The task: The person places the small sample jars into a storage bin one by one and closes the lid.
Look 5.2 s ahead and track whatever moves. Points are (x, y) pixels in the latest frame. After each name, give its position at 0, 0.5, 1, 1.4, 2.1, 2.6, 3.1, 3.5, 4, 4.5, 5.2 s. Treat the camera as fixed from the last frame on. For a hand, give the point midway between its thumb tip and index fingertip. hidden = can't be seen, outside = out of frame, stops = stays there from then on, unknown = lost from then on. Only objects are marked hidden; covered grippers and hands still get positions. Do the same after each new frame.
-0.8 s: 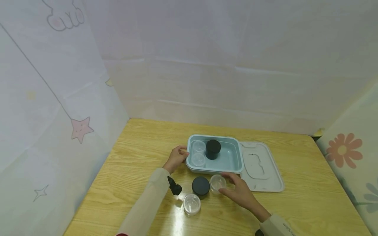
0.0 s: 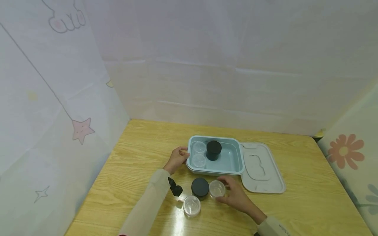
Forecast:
clear plastic jar: (217, 189) (216, 193) (216, 193) (217, 192) (218, 187) (219, 178) (221, 164) (221, 160) (220, 158) (217, 161) (215, 161)
right hand: (220, 190) (216, 193) (216, 194) (217, 192) (217, 186) (218, 177) (220, 162) (221, 158) (220, 155) (218, 159) (217, 160)

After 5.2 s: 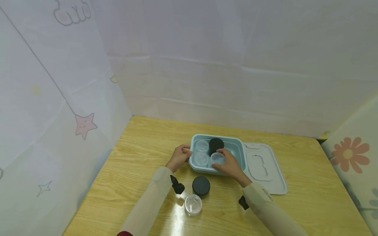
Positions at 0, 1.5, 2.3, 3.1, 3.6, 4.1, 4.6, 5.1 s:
right hand: (219, 159) (218, 161) (219, 161) (213, 170) (210, 177) (207, 184) (205, 187) (204, 187)

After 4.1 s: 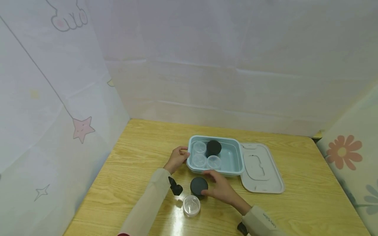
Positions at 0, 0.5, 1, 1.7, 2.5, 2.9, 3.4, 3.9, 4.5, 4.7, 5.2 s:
black jar: (199, 187) (199, 188) (199, 187) (201, 187) (209, 181) (215, 178) (221, 168) (228, 159) (232, 154) (231, 153) (231, 150)
right hand: (205, 184) (203, 188) (202, 187) (203, 187) (212, 180) (217, 176) (225, 166) (232, 156) (236, 150) (236, 149) (235, 147)

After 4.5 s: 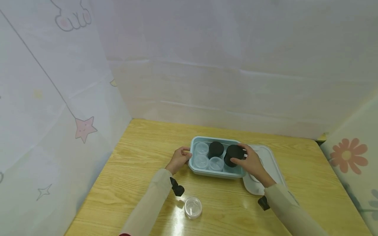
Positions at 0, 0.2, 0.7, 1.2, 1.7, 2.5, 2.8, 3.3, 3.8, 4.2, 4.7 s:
right hand: (239, 152) (238, 150) (237, 149) (236, 148) (236, 149) (238, 151) (237, 152) (233, 161) (226, 172) (219, 181) (207, 191)

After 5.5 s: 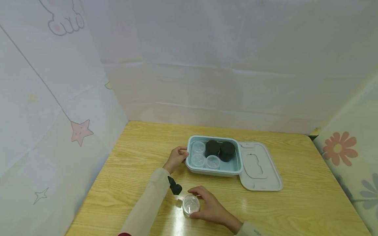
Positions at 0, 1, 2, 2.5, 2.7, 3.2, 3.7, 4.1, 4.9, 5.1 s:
clear plastic jar: (191, 206) (191, 206) (210, 181) (220, 168) (225, 163) (231, 159) (231, 161) (229, 161) stops
right hand: (192, 205) (191, 208) (210, 180) (222, 166) (226, 161) (232, 156) (232, 159) stops

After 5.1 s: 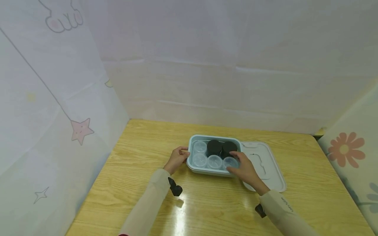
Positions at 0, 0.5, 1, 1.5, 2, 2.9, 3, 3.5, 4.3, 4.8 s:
white storage bin lid: (262, 167) (262, 167) (262, 167) (262, 167) (262, 167) (262, 167) (262, 167) (262, 170) (263, 183) (267, 191)
left hand: (194, 152) (193, 152) (189, 155) (191, 167) (198, 178) (240, 190) (243, 191) (250, 193) (247, 202) (247, 208)
right hand: (233, 161) (235, 159) (247, 156) (257, 153) (268, 151) (266, 144) (265, 145) (269, 149) (280, 159) (291, 166)

